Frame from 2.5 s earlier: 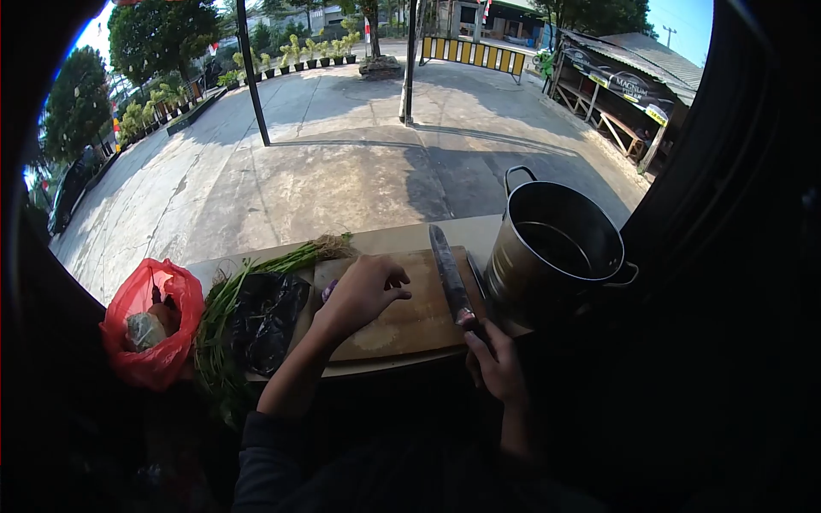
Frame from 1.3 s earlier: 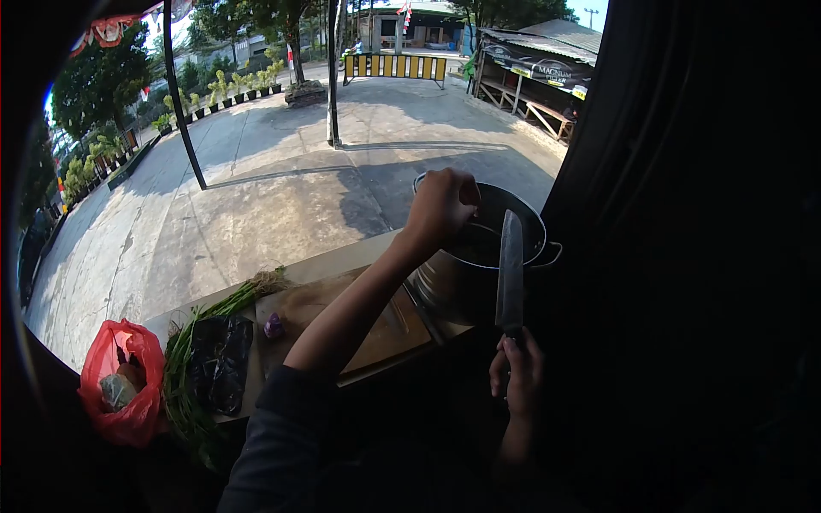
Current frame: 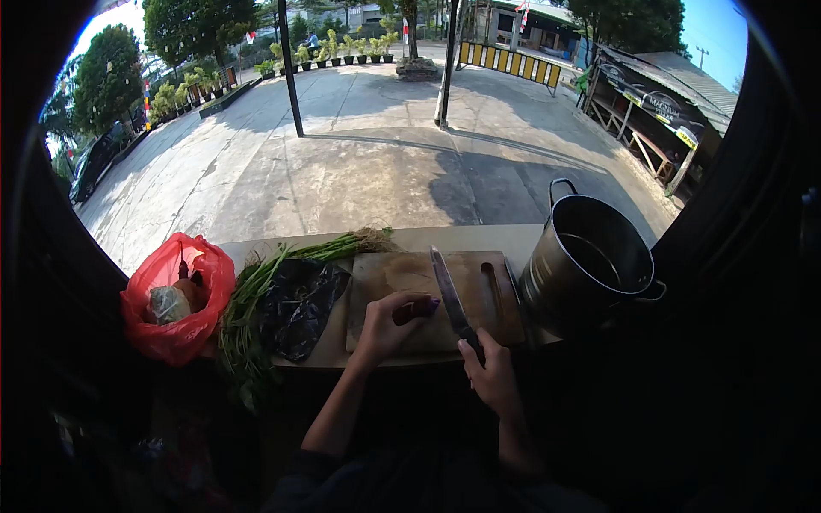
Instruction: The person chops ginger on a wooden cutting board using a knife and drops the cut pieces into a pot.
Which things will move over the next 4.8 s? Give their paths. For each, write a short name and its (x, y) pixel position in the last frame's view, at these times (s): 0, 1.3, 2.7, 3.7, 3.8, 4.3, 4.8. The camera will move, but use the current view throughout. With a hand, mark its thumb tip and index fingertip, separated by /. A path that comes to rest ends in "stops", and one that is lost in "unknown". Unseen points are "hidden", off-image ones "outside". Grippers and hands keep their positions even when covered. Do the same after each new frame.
kitchen knife with black handle: (454, 308) (442, 305) (435, 301) (432, 289) (437, 298) stops
right hand: (461, 340)/(467, 352) (454, 340)/(469, 342) (440, 328)/(455, 333) (438, 315)/(453, 319) (444, 327)/(460, 332) (440, 328)/(456, 330) (437, 337)/(453, 338)

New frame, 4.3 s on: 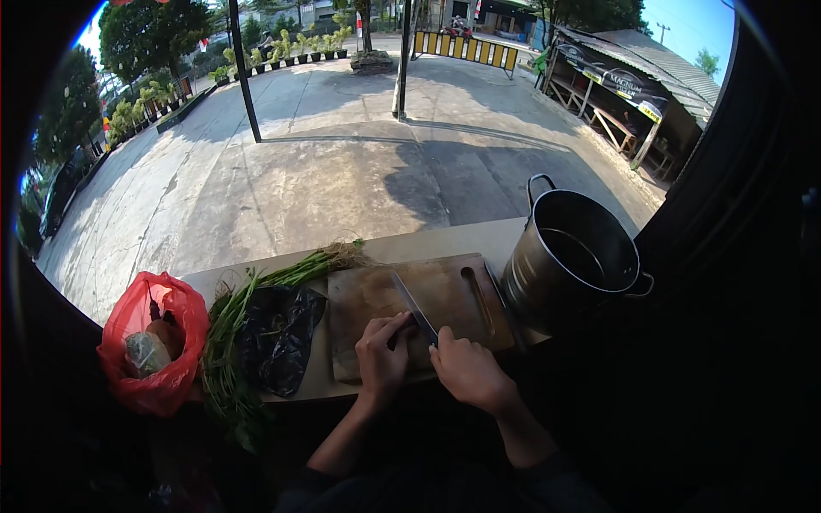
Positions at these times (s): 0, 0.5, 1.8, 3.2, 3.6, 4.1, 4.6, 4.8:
kitchen knife with black handle: (419, 317) (420, 320) (426, 324) (432, 336) (434, 331) (432, 334) (425, 328) (417, 313)
right hand: (428, 347)/(445, 346) (427, 356)/(443, 354) (434, 356)/(448, 360) (442, 370)/(459, 370) (448, 366)/(462, 368) (446, 370)/(461, 366) (435, 360)/(452, 356) (421, 350)/(440, 344)

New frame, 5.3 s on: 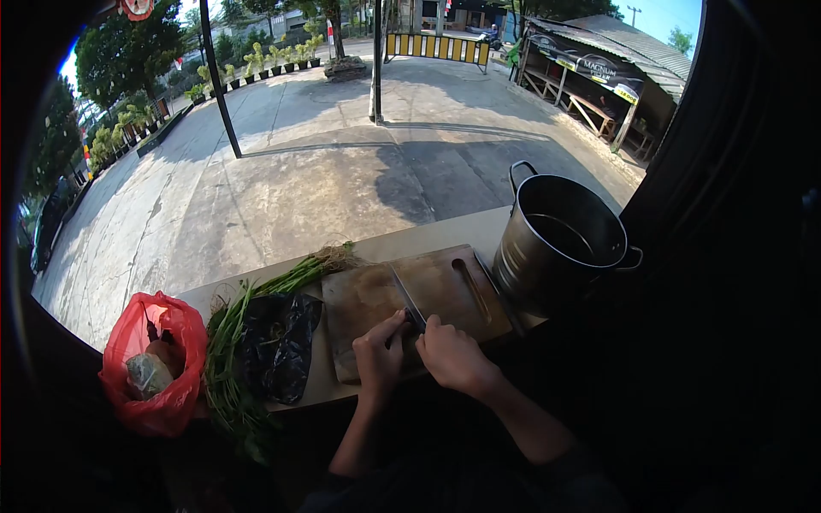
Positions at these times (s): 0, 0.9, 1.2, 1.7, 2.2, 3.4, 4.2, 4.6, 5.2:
kitchen knife with black handle: (412, 308) (407, 305) (419, 330) (421, 330) (440, 318) (428, 326) (431, 327) (422, 322) (418, 319)
purple shallot half: hidden hidden hidden (400, 315) (358, 307) (335, 307) stops
left hand: (401, 325)/(402, 310) (404, 327)/(402, 312) (401, 329)/(401, 314) (395, 326)/(392, 311) (361, 315)/(354, 299) (415, 338)/(406, 316) stops
right hand: (420, 338)/(438, 336) (409, 336)/(425, 331) (420, 369)/(437, 362) (431, 372)/(446, 365) (451, 352)/(463, 355) (438, 352)/(451, 352) (438, 350)/(455, 349) (426, 357)/(442, 354) (437, 361)/(445, 349)

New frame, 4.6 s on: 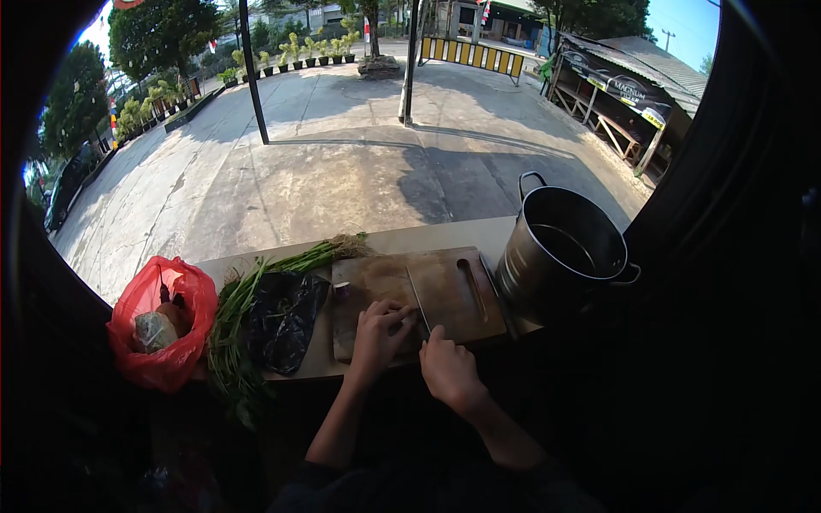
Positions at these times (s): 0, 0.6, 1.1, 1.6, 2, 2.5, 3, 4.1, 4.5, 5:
kitchen knife with black handle: (421, 313) (418, 310) (422, 311) (417, 306) (421, 310) (418, 310) (409, 299) stops
right hand: (421, 346)/(436, 345) (430, 352)/(439, 341) (434, 346)/(443, 336) (417, 344)/(431, 339) (425, 343)/(440, 337) (419, 343)/(437, 343) (417, 344)/(426, 330) stops

